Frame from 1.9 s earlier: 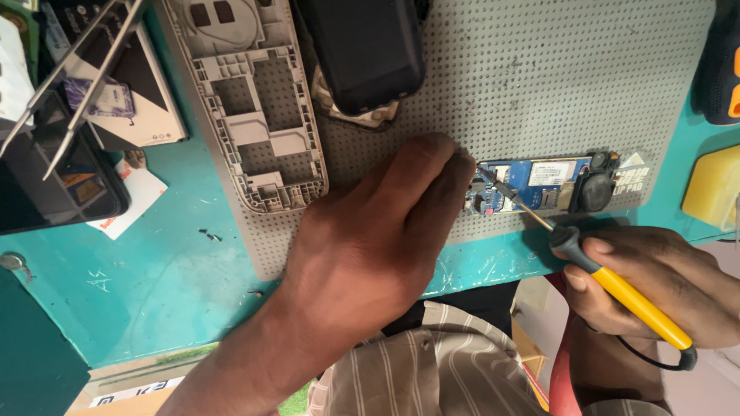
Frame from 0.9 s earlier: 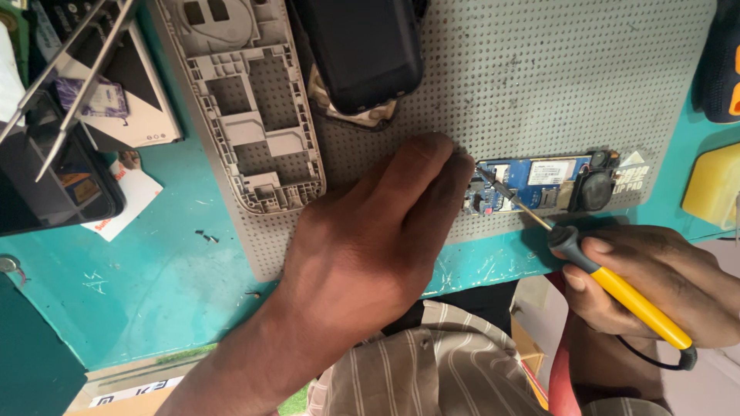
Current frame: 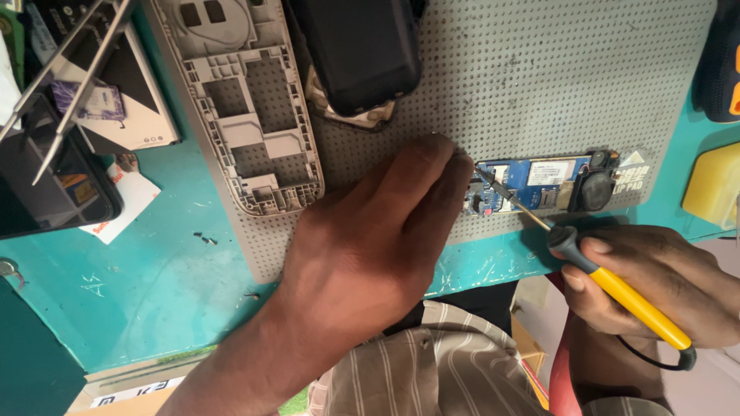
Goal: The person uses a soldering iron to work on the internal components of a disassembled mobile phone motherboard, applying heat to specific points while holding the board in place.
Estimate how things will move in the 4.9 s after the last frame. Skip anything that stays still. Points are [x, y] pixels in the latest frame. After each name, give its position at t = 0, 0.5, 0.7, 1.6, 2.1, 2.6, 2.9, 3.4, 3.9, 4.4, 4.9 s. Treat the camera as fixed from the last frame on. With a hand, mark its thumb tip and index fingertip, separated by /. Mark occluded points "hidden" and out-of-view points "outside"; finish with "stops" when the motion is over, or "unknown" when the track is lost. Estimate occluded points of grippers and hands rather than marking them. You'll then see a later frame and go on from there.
right hand: [580, 254]/[593, 258] [575, 256]/[590, 251] [576, 265]/[595, 253] [575, 261]/[592, 256] [580, 253]/[593, 252] [574, 260]/[591, 254] [575, 257]/[593, 253] [574, 262]/[594, 255] [576, 257]/[592, 262] [566, 269]/[590, 252] [563, 267]/[590, 245]

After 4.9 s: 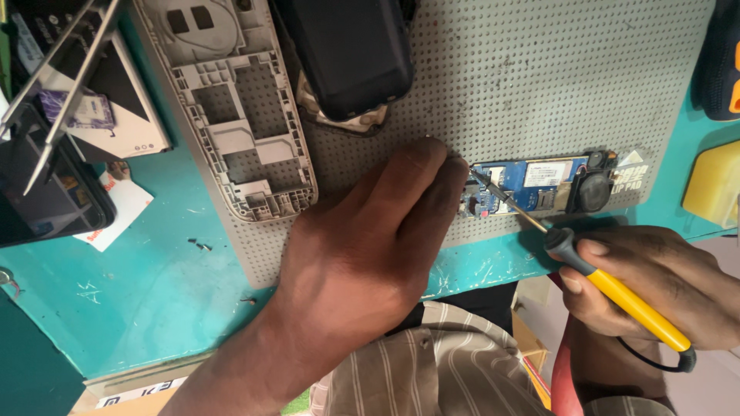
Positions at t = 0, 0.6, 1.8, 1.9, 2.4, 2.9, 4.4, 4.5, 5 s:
yellow and grey soldering iron: [598, 278] [597, 278] [638, 291] [635, 291] [621, 289] [619, 287] stops
right hand: [566, 262]/[593, 241] [573, 262]/[598, 245] [601, 274]/[634, 255] [596, 274]/[628, 255] [586, 279]/[608, 250] [581, 275]/[603, 249] [585, 280]/[603, 249] [584, 279]/[603, 248] [578, 275]/[602, 247]

